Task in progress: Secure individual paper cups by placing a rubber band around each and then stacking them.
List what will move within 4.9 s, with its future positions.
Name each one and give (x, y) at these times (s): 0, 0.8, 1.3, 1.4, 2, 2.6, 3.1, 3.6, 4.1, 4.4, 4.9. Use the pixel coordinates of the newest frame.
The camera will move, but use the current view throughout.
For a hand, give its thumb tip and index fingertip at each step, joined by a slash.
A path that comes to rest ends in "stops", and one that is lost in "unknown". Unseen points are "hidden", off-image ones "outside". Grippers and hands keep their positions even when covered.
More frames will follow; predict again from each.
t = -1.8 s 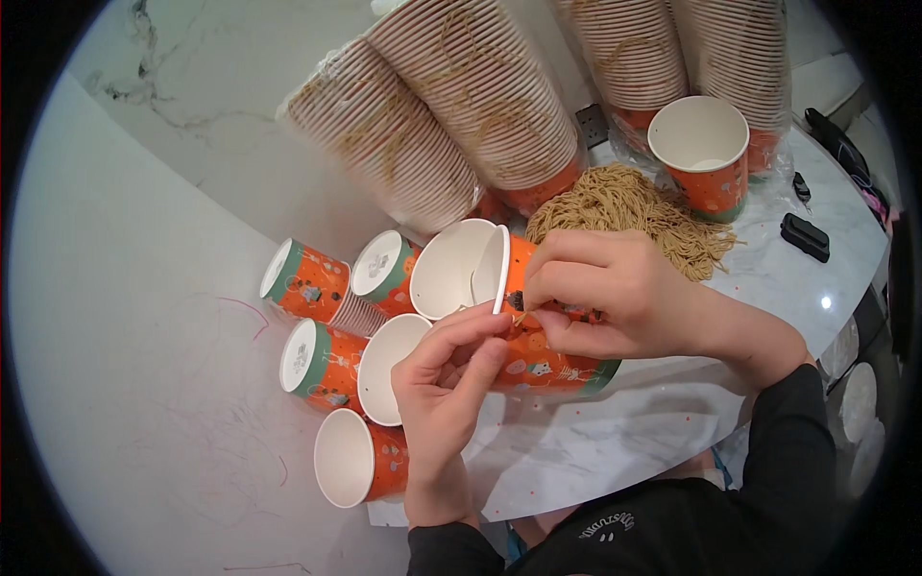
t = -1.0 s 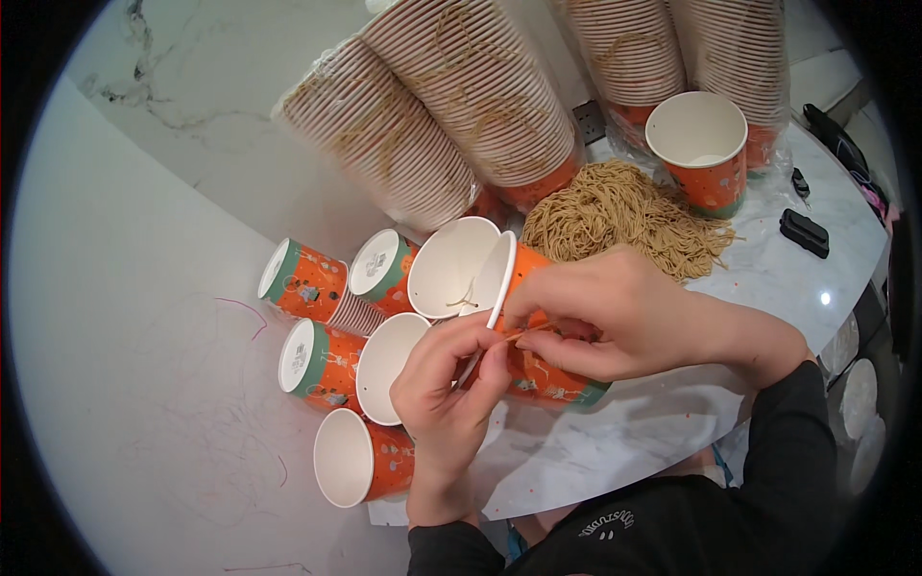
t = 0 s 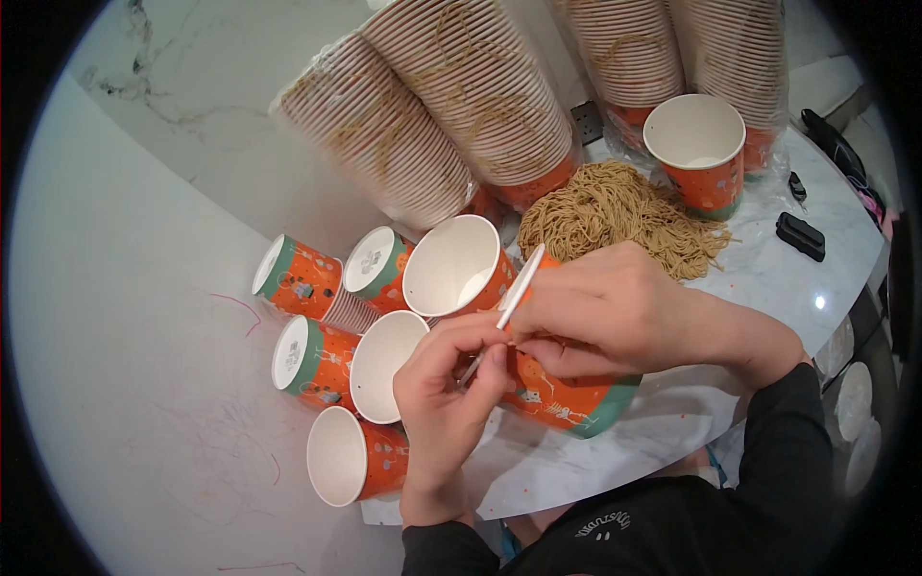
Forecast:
orange Halloween paper bucket: (558, 360) (556, 330) (546, 355) (549, 361) (572, 398) (581, 394) (595, 384) (565, 397) (567, 406) (559, 403) (550, 403)
tan elastic string: (511, 343) (519, 299) (514, 311) (515, 314) (527, 313) (525, 319) (498, 366) (512, 327) (522, 334) (501, 429) (495, 419)
left hand: (499, 351)/(503, 327) (501, 335)/(497, 272) (501, 324)/(517, 306) (507, 326)/(518, 310) (519, 327)/(513, 318) (518, 327)/(523, 300) (489, 311)/(492, 287) (507, 351)/(499, 328) (512, 369)/(505, 323) (491, 353)/(483, 307) (509, 336)/(499, 329)
right hand: (536, 354)/(532, 329) (542, 307)/(544, 286) (540, 318)/(538, 299) (545, 319)/(541, 299) (550, 322)/(546, 303) (550, 331)/(541, 319) (554, 322)/(548, 312) (539, 320)/(539, 311) (523, 318)/(523, 312) (527, 319)/(530, 315) (529, 327)/(526, 319)

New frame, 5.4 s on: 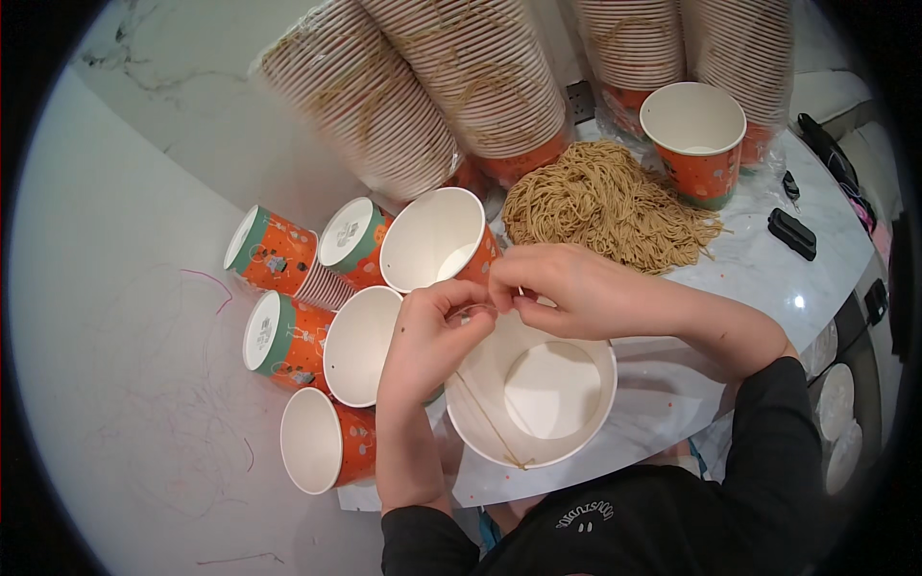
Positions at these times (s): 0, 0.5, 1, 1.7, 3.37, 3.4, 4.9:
orange Halloween paper bucket: (530, 384) (530, 391) (522, 386) (533, 388) (525, 388) (525, 388) (518, 403)
tan elastic string: (475, 400) (474, 402) (488, 395) (486, 391) (482, 388) (482, 389) (440, 429)
left hand: (488, 318)/(491, 300) (486, 298)/(490, 294) (490, 303)/(489, 289) (484, 276)/(480, 266) (482, 288)/(479, 287) (483, 289)/(479, 288) (398, 355)/(354, 363)
right hand: (518, 311)/(517, 306) (504, 315)/(508, 298) (515, 309)/(513, 295) (501, 278)/(507, 274) (491, 285)/(491, 285) (491, 286)/(491, 286) (509, 326)/(508, 316)

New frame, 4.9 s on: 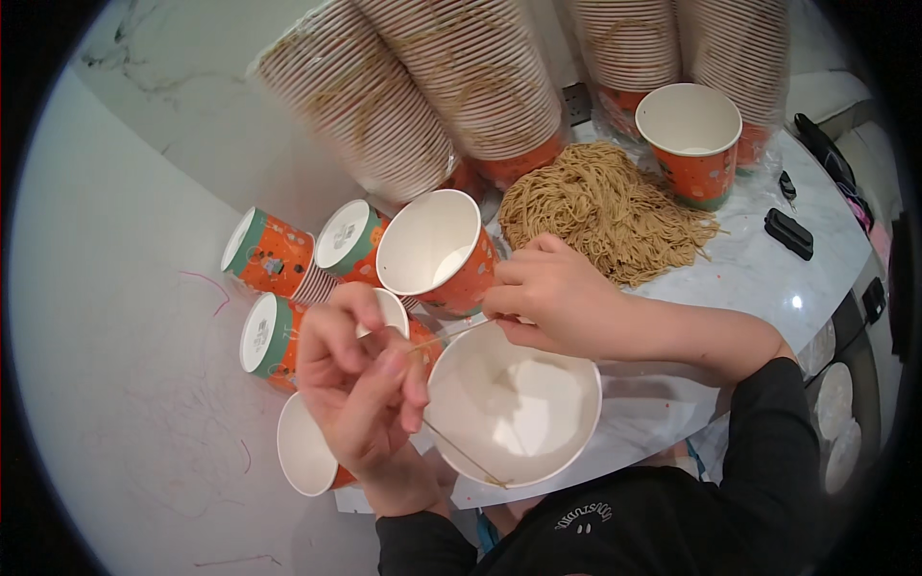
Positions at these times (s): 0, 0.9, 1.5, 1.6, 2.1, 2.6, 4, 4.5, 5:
orange Halloween paper bucket: (514, 403) (501, 287) (160, 286) (146, 310) (141, 303) (135, 319) (248, 264) (221, 319) (271, 336)
tan elastic string: (436, 429) (482, 316) (211, 336) (166, 360) (173, 351) (207, 348) hidden hidden hidden
left hand: (394, 354)/(350, 363) (409, 311)/(385, 294) (180, 355)/(180, 358) (177, 362)/(175, 366) (185, 357)/(186, 371) (172, 384)/(165, 383) (274, 291)/(197, 272) (225, 342)/(186, 343) (282, 377)/(206, 355)
right hand: (504, 327)/(504, 316) (574, 222)/(562, 210) (575, 192)/(535, 132) (574, 193)/(536, 141) (563, 215)/(549, 183) (561, 227)/(554, 197) (548, 258)/(536, 212) (554, 250)/(541, 201) (589, 177)/(587, 159)

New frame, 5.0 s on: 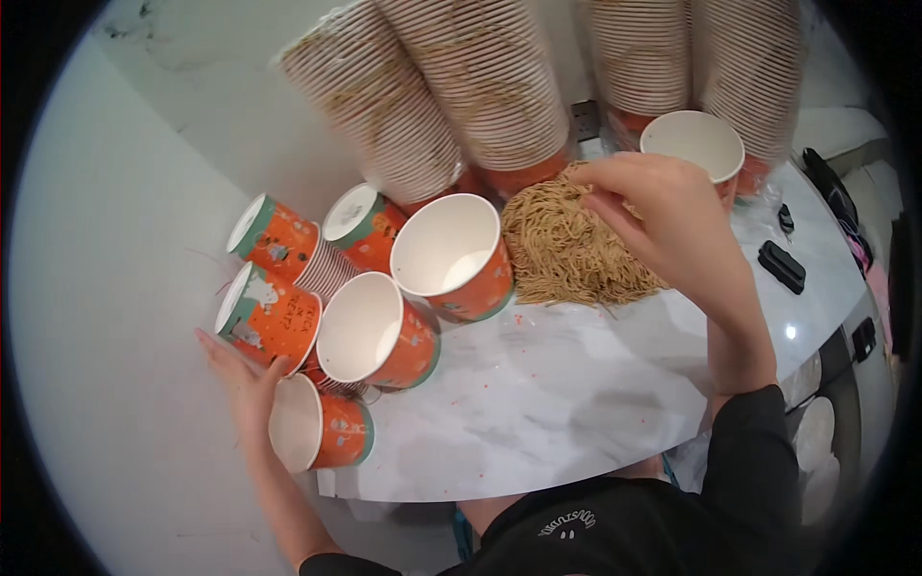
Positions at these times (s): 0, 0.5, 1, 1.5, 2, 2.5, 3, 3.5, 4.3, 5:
orange Halloween paper bucket: (454, 259) (454, 259) (454, 259) (454, 259) (454, 259) (446, 258) (482, 266) (473, 301) (505, 259) (493, 267)
tan elastic string: hidden hidden (528, 265) (547, 305) (498, 268) (730, 232) (504, 281) (491, 316) (496, 302) (500, 284)
left hand: (277, 361)/(205, 333) (470, 339)/(426, 284) (501, 298)/(499, 268) (502, 411)/(501, 388) (480, 285)/(478, 273) (442, 270)/(442, 246) (440, 310)/(428, 245) (442, 324)/(443, 227) (486, 349)/(462, 237) (450, 274)/(453, 238)
right hand: (584, 201)/(585, 183) (575, 222)/(579, 217) (543, 268)/(543, 255) (544, 409)/(541, 390) (510, 269)/(514, 268) (847, 231)/(863, 196) (519, 302)/(514, 289) (510, 312)/(499, 298) (515, 306)/(509, 288) (509, 288)/(509, 273)

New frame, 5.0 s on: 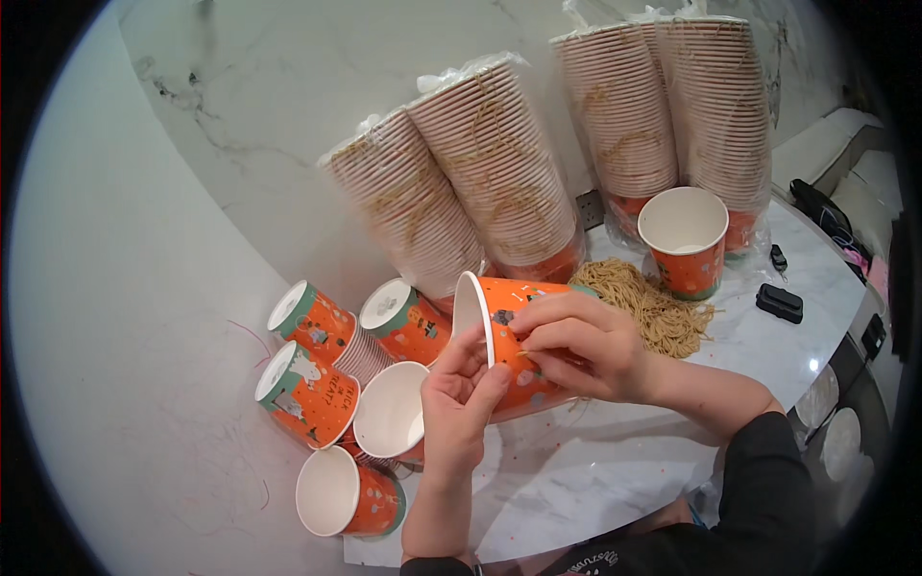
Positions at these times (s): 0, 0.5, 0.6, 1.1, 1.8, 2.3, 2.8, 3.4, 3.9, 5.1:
orange Halloween paper bucket: (519, 343) (553, 338) (557, 341) (554, 337) (550, 343) (551, 343) (553, 388) (556, 413) (571, 413) (583, 418)
tan elastic string: (524, 354) (532, 322) (534, 325) (535, 324) (532, 326) (532, 329) (526, 345) (512, 381) (520, 358) (537, 365)
left hand: (483, 350)/(484, 322) (510, 352)/(511, 323) (515, 357)/(516, 330) (512, 355)/(500, 334) (506, 342)/(526, 322) (513, 343)/(529, 328) (524, 354)/(530, 348) (490, 359)/(495, 359) (512, 360)/(516, 349) (523, 345)/(538, 354)
right hand: (532, 358)/(531, 344) (550, 332)/(548, 318) (550, 334)/(551, 320) (551, 336)/(553, 323) (552, 332)/(561, 322) (565, 344)/(567, 332) (567, 354)/(560, 339) (534, 389)/(541, 375) (534, 365)/(541, 370) (576, 334)/(565, 321)

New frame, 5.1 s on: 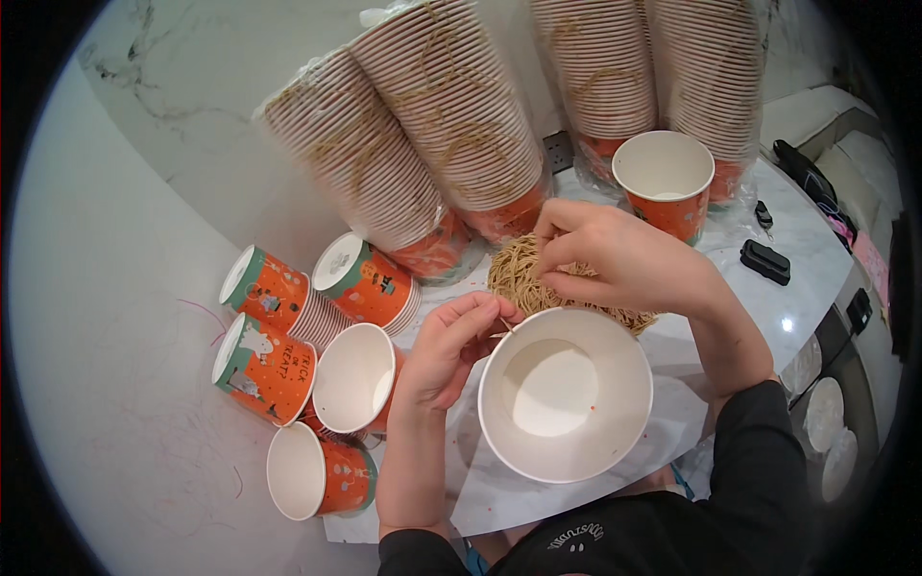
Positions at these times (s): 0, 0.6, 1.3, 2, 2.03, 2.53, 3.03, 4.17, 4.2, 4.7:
orange Halloween paper bucket: (565, 393) (551, 415) (550, 394) (567, 392) (567, 392) (555, 396) (563, 402) (550, 382) stops
tan elastic string: (507, 324) (497, 327) (508, 314) (513, 308) (513, 308) (509, 321) (498, 302) (494, 300) (494, 300) (488, 308)
left hand: (490, 301)/(508, 311) (477, 317)/(493, 323) (510, 315)/(493, 282) (506, 309)/(499, 294) (506, 309)/(500, 294) (499, 320)/(494, 311) (482, 295)/(494, 302) (482, 296)/(487, 292) (478, 295)/(485, 291) (478, 298)/(483, 302)
right hand: (552, 289)/(538, 273) (510, 311)/(508, 303) (519, 316)/(524, 299) (515, 309)/(517, 297) (516, 309)/(516, 296) (512, 313)/(507, 304) (504, 299)/(511, 282) (507, 301)/(510, 291) (506, 301)/(512, 291) (503, 308)/(510, 296)

